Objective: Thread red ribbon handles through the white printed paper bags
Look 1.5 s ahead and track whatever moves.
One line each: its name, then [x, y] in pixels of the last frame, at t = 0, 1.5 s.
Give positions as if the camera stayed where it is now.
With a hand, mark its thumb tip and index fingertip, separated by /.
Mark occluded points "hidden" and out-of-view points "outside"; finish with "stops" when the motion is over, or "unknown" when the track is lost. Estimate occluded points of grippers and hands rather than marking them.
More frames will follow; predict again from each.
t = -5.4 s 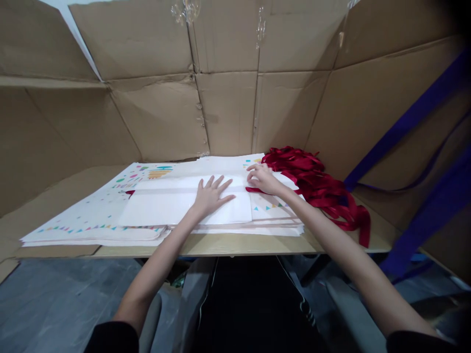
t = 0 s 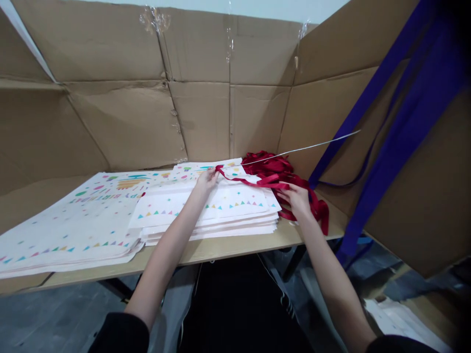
red ribbon: [252, 183] [234, 202]
thin metal threading rod: [291, 151] [298, 168]
right hand: [280, 190]/[282, 185] [241, 240]/[232, 229]

